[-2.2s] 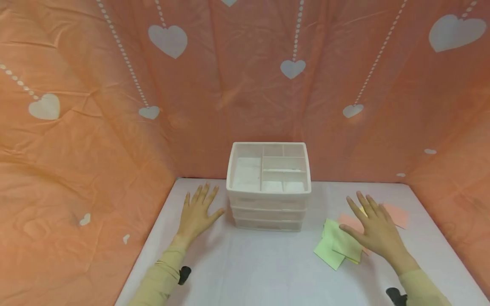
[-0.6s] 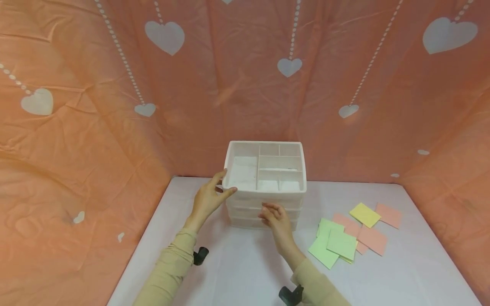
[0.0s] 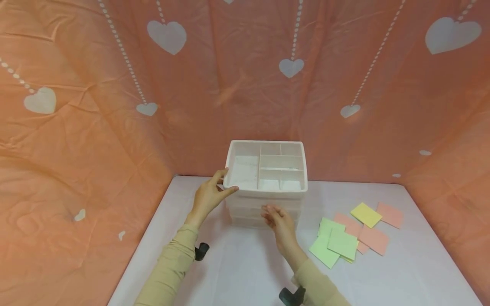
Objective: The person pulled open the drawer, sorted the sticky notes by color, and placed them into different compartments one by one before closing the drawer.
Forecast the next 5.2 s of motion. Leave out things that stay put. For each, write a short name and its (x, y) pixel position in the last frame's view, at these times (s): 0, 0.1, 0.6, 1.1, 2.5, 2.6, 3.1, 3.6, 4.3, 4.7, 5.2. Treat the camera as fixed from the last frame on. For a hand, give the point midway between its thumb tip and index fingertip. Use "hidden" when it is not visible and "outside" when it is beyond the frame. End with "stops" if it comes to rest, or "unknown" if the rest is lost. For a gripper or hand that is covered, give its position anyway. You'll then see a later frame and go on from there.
clear plastic drawer: (266, 204) (265, 205) (262, 214) (262, 221) (262, 225) stops
right hand: (263, 206) (263, 207) (262, 220) (262, 236) (265, 255) (273, 251) (329, 223) (347, 228) (348, 243) (350, 244) (356, 240)

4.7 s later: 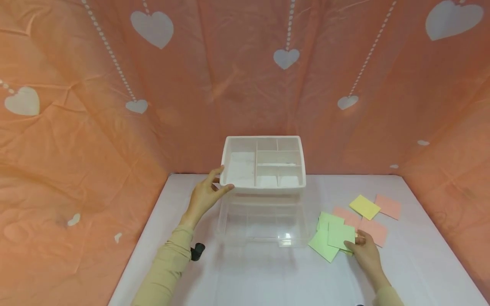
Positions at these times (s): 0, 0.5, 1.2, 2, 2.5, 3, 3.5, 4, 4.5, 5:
green sticky note pad: (341, 236) (344, 235) (343, 210) (277, 197) (245, 208) (240, 213) (237, 217) stops
right hand: (350, 237) (355, 232) (357, 208) (290, 192) (253, 199) (246, 206) (244, 207) (246, 205) (251, 204) (288, 198)

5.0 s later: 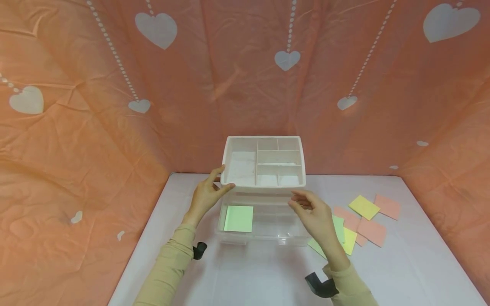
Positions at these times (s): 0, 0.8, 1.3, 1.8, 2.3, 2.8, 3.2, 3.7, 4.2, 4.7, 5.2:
green sticky note pad: (316, 247) (316, 247) (316, 247) (323, 244) (324, 242) (329, 241) (336, 231) (339, 215) (320, 202) (289, 200) (265, 208)
right hand: (288, 197) (328, 222) (331, 240) (332, 243) (335, 244) (340, 239) (349, 229) (355, 214) (337, 200) (304, 194) (275, 196)

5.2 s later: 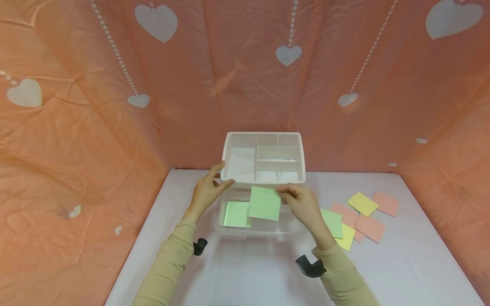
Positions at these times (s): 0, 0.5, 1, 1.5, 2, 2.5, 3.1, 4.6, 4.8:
green sticky note pad: (265, 204) (257, 218) stops
right hand: (275, 193) (264, 205) (265, 206) (265, 203) (280, 197) (314, 196) (329, 214) (347, 226) (353, 223)

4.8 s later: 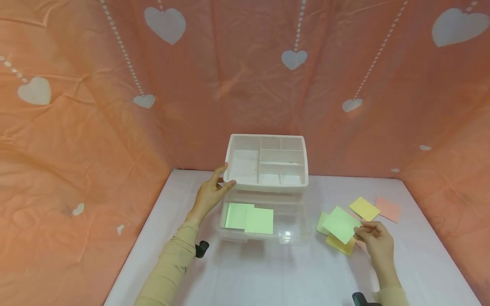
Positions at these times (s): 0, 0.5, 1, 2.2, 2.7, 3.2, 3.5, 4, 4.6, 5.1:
green sticky note pad: (341, 224) (341, 211) (313, 201) (279, 219) stops
green sticky note pad: (322, 224) (322, 224) (322, 224) (322, 224) (322, 224) (322, 224) (322, 224) (322, 224) (322, 224) (335, 226)
right hand: (354, 226) (356, 214) (329, 201) (287, 210) (289, 208) (290, 206) (296, 203) (320, 201) (335, 219) (337, 226)

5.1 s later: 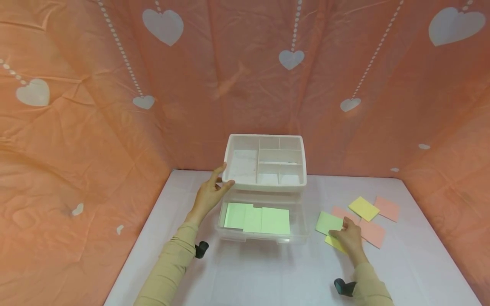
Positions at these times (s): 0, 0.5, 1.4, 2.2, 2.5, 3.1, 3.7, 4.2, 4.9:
green sticky note pad: (328, 224) (329, 224) (333, 223) (315, 203) (291, 208) (282, 220) stops
right hand: (336, 225) (335, 228) (345, 222) (332, 198) (305, 199) (293, 208) (293, 208) (276, 233) (259, 246)

